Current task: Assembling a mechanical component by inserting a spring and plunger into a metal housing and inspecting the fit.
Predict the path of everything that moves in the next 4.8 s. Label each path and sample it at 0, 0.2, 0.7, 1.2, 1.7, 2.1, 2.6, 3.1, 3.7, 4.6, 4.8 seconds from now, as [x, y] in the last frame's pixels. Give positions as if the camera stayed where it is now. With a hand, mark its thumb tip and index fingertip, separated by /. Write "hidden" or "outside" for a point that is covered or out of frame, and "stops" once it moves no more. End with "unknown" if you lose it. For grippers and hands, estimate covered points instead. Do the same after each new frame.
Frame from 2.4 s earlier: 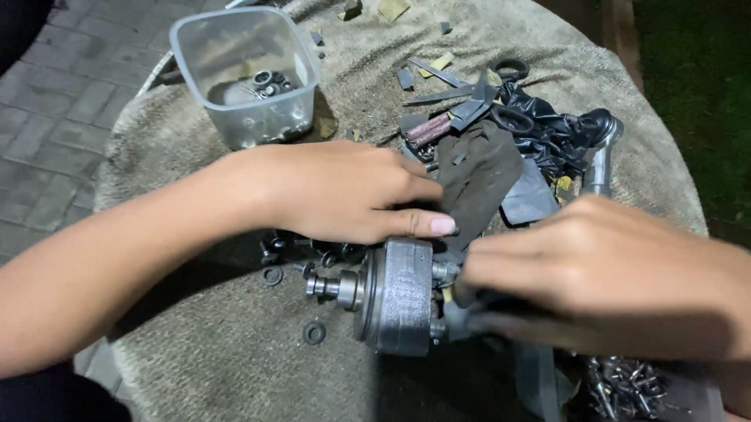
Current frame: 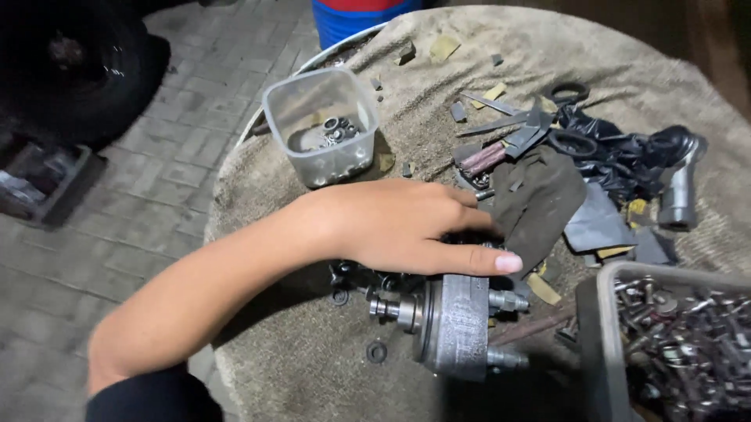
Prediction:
folded grey and yellow sandpaper: hidden hidden [478, 294] [487, 315] [481, 334] [493, 336] [495, 332] [483, 318] [614, 260] [498, 281] [502, 290]
left hand: [510, 270]/[497, 226] [506, 275]/[487, 241] [503, 270]/[495, 232] [505, 272]/[495, 233] [504, 268]/[499, 221] [505, 269]/[498, 220] [494, 263]/[497, 234] [494, 265]/[503, 240] [499, 280]/[499, 232] [493, 270]/[510, 239] [494, 267]/[504, 242]

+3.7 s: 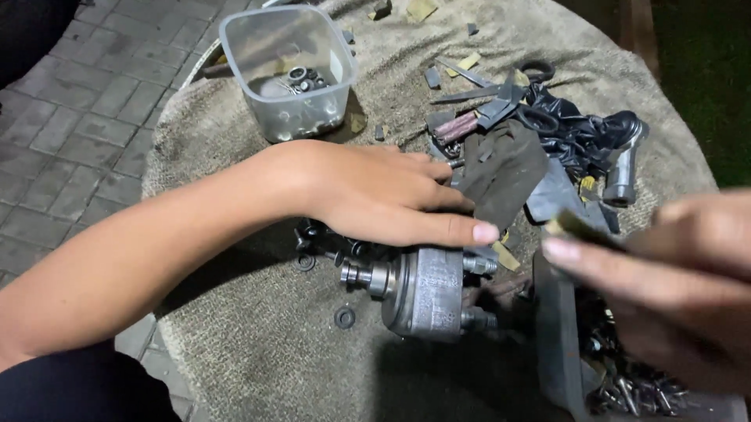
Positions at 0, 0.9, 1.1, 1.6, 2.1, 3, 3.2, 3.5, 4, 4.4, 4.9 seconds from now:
folded grey and yellow sandpaper: [577, 230] [479, 246] [479, 256] [472, 265] [466, 265] [511, 317] [510, 313] [505, 314] [503, 328] [546, 314] [573, 338]
left hand: [487, 241]/[473, 202] [475, 235]/[484, 209] [477, 232]/[477, 212] [472, 231]/[480, 223] [474, 233]/[484, 225] [455, 271]/[482, 194] [442, 263]/[481, 196] [434, 256]/[482, 193] [423, 270]/[481, 188] [420, 270]/[477, 186] [419, 267]/[473, 184]
right hand: [568, 303]/[519, 253] [513, 274]/[477, 248] [495, 311]/[465, 262] [475, 327]/[438, 282] [476, 388]/[445, 281] [555, 305]/[476, 276] [543, 319]/[451, 266] [534, 326]/[452, 267] [531, 317]/[452, 285] [564, 302]/[470, 235] [594, 320]/[488, 233]

